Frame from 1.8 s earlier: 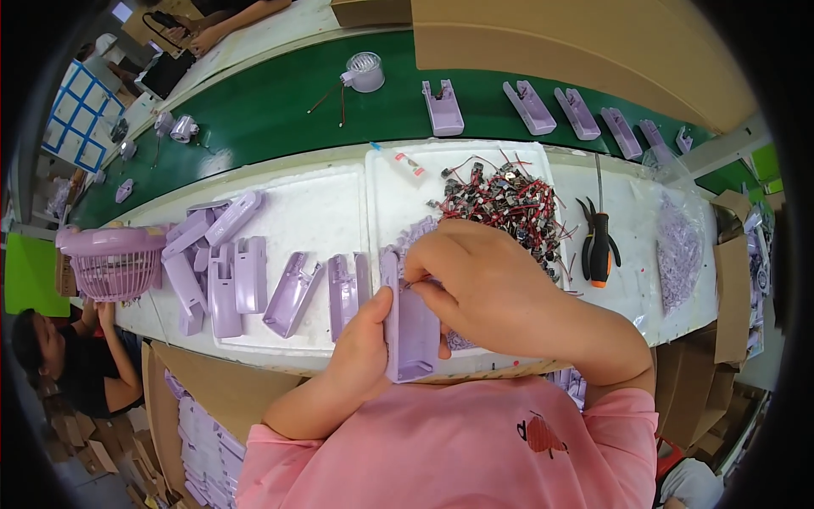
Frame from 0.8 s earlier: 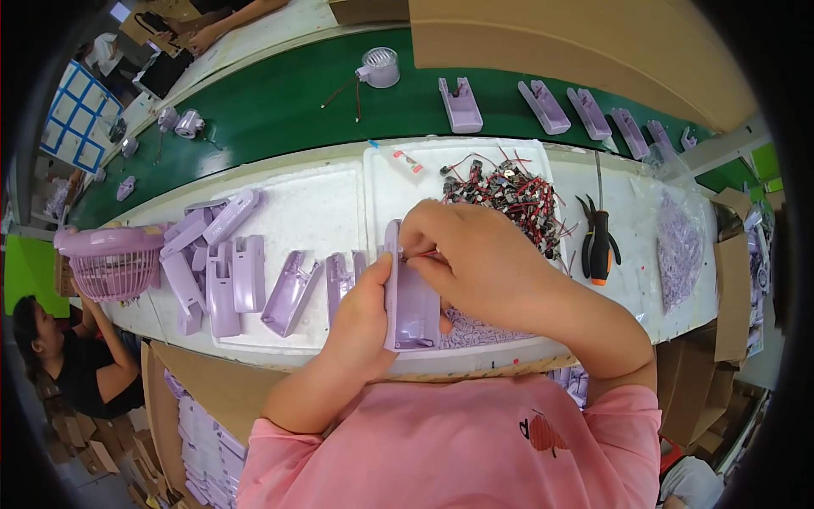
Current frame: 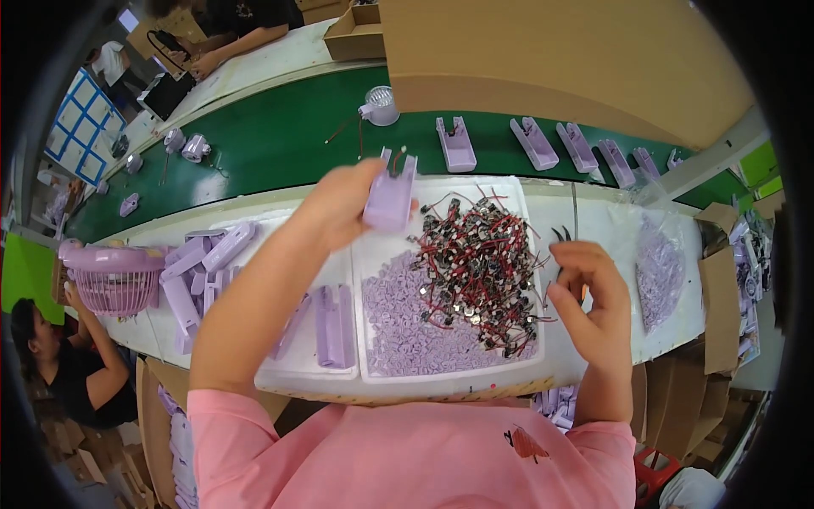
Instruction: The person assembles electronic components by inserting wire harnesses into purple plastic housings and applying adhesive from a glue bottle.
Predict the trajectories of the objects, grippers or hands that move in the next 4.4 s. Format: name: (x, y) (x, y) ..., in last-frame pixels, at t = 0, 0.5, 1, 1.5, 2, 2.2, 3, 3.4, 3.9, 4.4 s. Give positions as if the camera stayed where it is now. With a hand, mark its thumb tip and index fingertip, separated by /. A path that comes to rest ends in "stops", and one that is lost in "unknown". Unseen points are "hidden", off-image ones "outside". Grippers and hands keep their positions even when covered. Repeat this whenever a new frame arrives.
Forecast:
purple plastic housing: (390, 191) (412, 143) (454, 148) stops
purple plastic housing: (334, 326) (334, 326) (334, 326) (334, 326) (334, 326) (334, 326) (334, 326) (334, 326) (348, 312) (358, 340)
red and black wire harness: (397, 163) (413, 124) (462, 134) stops
left hand: (383, 161)/(403, 179) (400, 131)/(385, 129) (329, 464)/(327, 460) (321, 398)/(314, 400) (347, 318)/(343, 321) (348, 311)/(347, 315) (349, 365)/(346, 356) (369, 439)/(364, 420) (364, 329)/(327, 292) (359, 345)/(363, 298)
right hand: (553, 294)/(560, 263) (571, 348)/(570, 339) (518, 411)/(520, 402) (482, 394)/(483, 399) (495, 416)/(492, 421) (511, 422)/(506, 426) (508, 374)/(506, 374) (499, 403)/(500, 389) (415, 288)/(418, 280) (394, 290)/(400, 287)

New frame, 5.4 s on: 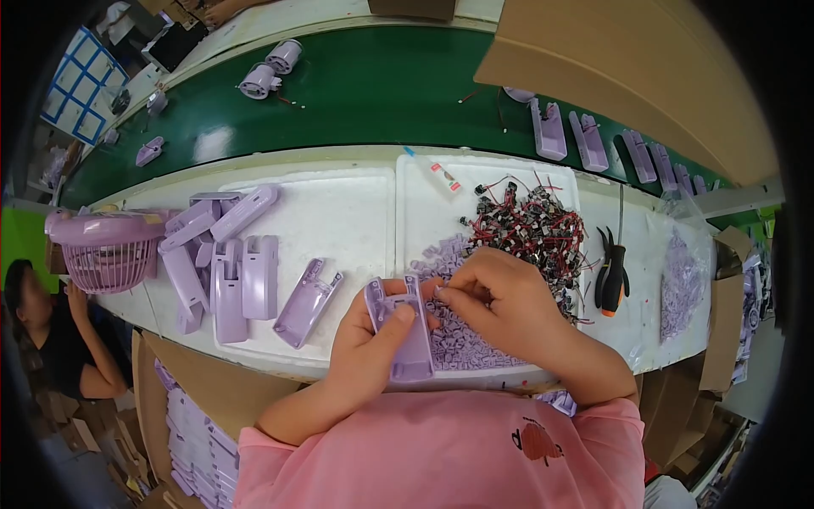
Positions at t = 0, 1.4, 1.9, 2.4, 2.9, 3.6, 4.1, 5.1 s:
purple plastic housing: (402, 328) (423, 320) (432, 327) (439, 327) (365, 313) (384, 316) (394, 323) (351, 311)
glue bottle with blue tip: (440, 176) (440, 176) (440, 176) (440, 176) (437, 166) (507, 268) (497, 285) (430, 181)
small purple plastic clip: (439, 291) (438, 306) (431, 308) (436, 302) hidden hidden hidden hidden
left hand: (407, 308)/(412, 289) (427, 347)/(405, 276) (448, 361)/(420, 295) (448, 358)/(421, 293) (362, 314)/(373, 272) (381, 322)/(389, 266) (393, 330)/(398, 274) (320, 298)/(393, 276)
right hand: (451, 298)/(461, 293) (448, 318)/(450, 305) (441, 317)/(450, 304) (442, 309)/(453, 295) (458, 188)/(446, 179) (461, 289)/(451, 261) (447, 304)/(440, 276) (438, 243)/(443, 236)

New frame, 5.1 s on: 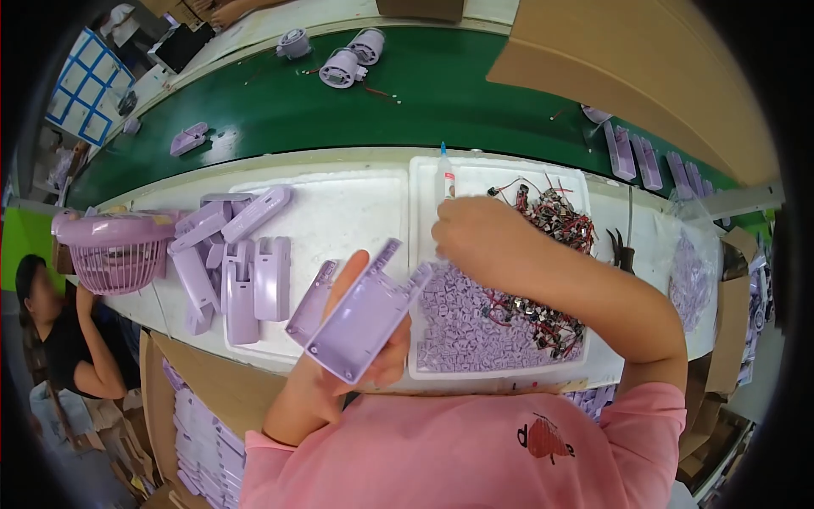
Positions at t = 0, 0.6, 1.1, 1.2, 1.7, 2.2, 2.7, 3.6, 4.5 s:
purple plastic housing: (366, 313) (371, 305) (382, 313) (379, 312) (388, 336) (396, 330) (368, 287) (367, 299) (358, 298)
glue bottle with blue tip: (446, 181) (446, 181) (446, 181) (446, 181) (446, 181) (446, 181) (448, 183) (493, 294) (434, 202)
small purple plastic clip: hidden (418, 280) (433, 268) (434, 283) (424, 306) (430, 292) hidden hidden hidden
left hand: (336, 300)/(407, 278) (342, 317)/(405, 277) (379, 331)/(420, 281) (383, 333)/(416, 279) (436, 364)/(409, 283) (443, 352)/(415, 282) (364, 303)/(376, 259) (368, 333)/(385, 268) (383, 325)/(353, 261)
right hand: (452, 245)/(457, 239) (431, 284)/(429, 278) (448, 283)/(448, 273) (449, 293)/(448, 281) (438, 307)/(440, 297) (438, 295)/(447, 286) (458, 193)/(453, 186) (434, 326)/(434, 307) (471, 231)/(466, 224)

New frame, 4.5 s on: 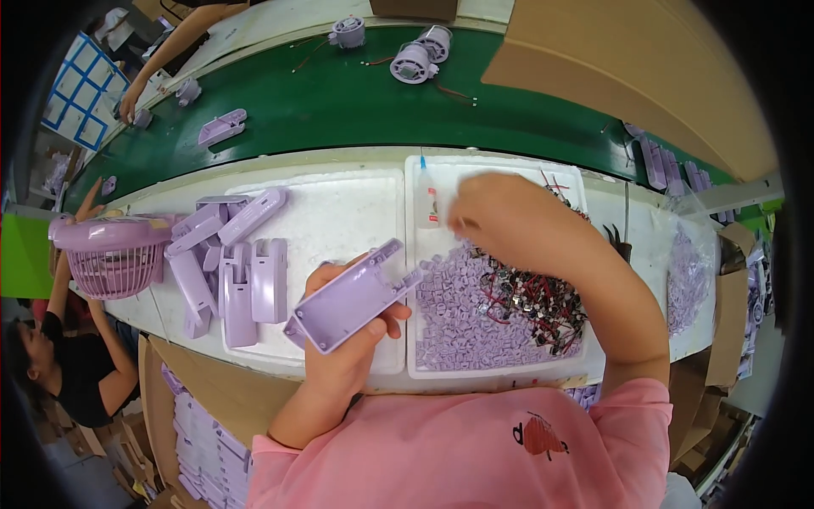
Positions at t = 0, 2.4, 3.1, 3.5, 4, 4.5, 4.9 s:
purple plastic housing: (356, 298) (443, 320) (437, 315) (436, 312) (428, 312) (484, 160) (555, 122)
purple plastic housing: (296, 328) (296, 328) (296, 328) (296, 328) (296, 328) (296, 328) (326, 287)
red and black wire harness: hidden (468, 304) (451, 286) (447, 286) (443, 285) (485, 131) (553, 107)
left hand: (381, 324)/(350, 260) (389, 303)/(410, 265) (391, 302)/(418, 270) (399, 300)/(418, 265) (381, 281)/(417, 253) (356, 308)/(326, 256) (340, 298)/(303, 255)
right hand: (468, 229)/(463, 223) (462, 291)/(463, 283) (448, 278)/(454, 267) (440, 298)/(442, 281) (464, 280)/(464, 258) (504, 209)/(509, 199) (557, 146)/(559, 140)

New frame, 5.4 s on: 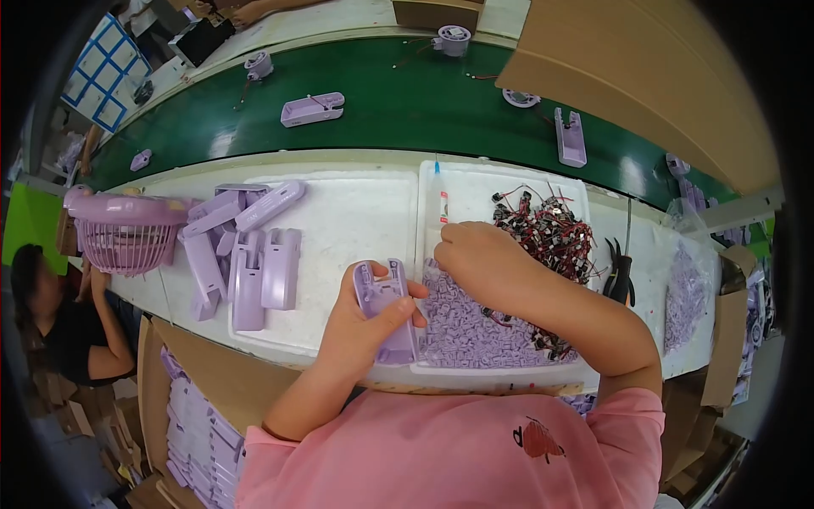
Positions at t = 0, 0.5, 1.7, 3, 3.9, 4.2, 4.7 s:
purple plastic housing: (387, 312) (389, 327) (465, 340) hidden hidden hidden hidden
purple plastic housing: (270, 205) (270, 205) (270, 205) (272, 219) (399, 318) (394, 312) (402, 315)
left hand: (405, 298)/(391, 268) (346, 270)/(418, 269) (441, 368)/(438, 293) (285, 227)/(249, 188) (399, 354)/(404, 275) (397, 344)/(399, 275) (409, 342)/(408, 275)
right hand: (455, 267)/(454, 264) (452, 263)/(456, 258) (487, 331)/(493, 321) (558, 380)/(557, 375) (457, 266)/(453, 258) (456, 263)/(453, 255) (434, 289)/(440, 279)

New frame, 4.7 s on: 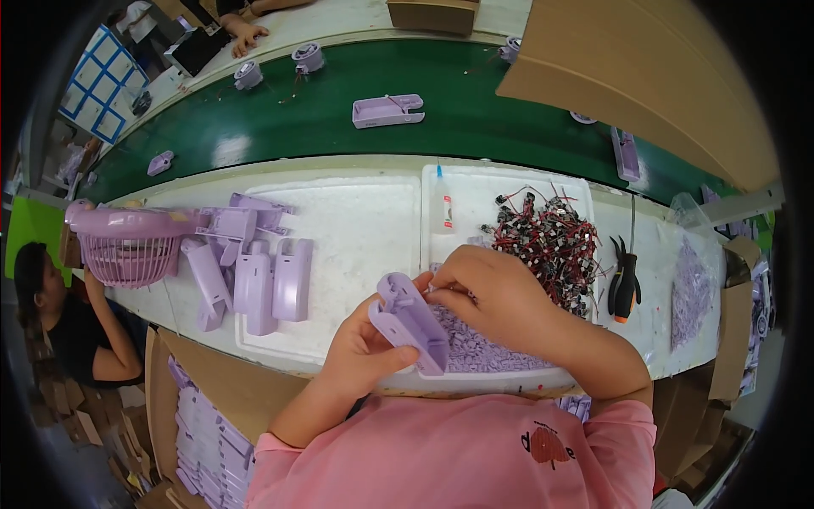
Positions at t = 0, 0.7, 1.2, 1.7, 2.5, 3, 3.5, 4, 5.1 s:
purple plastic housing: (411, 323) (423, 330) (438, 332) (392, 323) (404, 326) (406, 328) (375, 310) (373, 307) (376, 299)
glue bottle with blue tip: (443, 206) (443, 206) (443, 206) (445, 196) (500, 290) (487, 289) (451, 197) (440, 194) (440, 194)
small purple plastic clip: (431, 288) (427, 314) (436, 305) hidden hidden hidden hidden hidden hidden
left hand: (418, 350)/(415, 283) (436, 366)/(426, 292) (445, 358)/(424, 287) (378, 327)/(397, 289) (391, 336)/(414, 290) (390, 337)/(408, 282) (319, 299)/(356, 257) (374, 338)/(395, 281) (379, 317)/(377, 272)
right hand: (442, 296)/(448, 286) (442, 323)/(446, 312) (439, 314)/(450, 296) (458, 228)/(448, 217) (444, 304)/(445, 285) (438, 297)/(439, 283) (469, 201)/(457, 187) (460, 268)/(465, 262) (445, 254)/(440, 243)

